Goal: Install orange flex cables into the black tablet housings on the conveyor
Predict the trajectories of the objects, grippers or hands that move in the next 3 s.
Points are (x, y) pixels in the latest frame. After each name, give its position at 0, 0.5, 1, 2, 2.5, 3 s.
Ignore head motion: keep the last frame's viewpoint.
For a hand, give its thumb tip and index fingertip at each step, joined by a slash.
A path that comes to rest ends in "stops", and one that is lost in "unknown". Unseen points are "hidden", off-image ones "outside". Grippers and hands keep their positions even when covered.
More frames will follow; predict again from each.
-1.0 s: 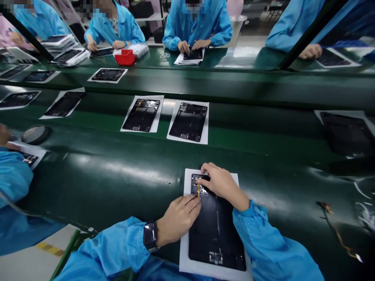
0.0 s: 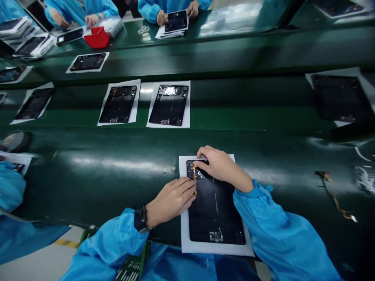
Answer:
orange flex cable: (195, 178) (195, 178) (193, 183) stops
left hand: (196, 199)/(198, 190) (192, 206)/(198, 195) (184, 192)/(190, 182) (189, 207)/(192, 172) (190, 207)/(192, 172) (192, 175)/(192, 159)
right hand: (198, 161)/(199, 159) (215, 187)/(215, 190) (201, 201)/(195, 203) (194, 203)/(187, 202) (198, 203)/(191, 201) (229, 187)/(225, 184)

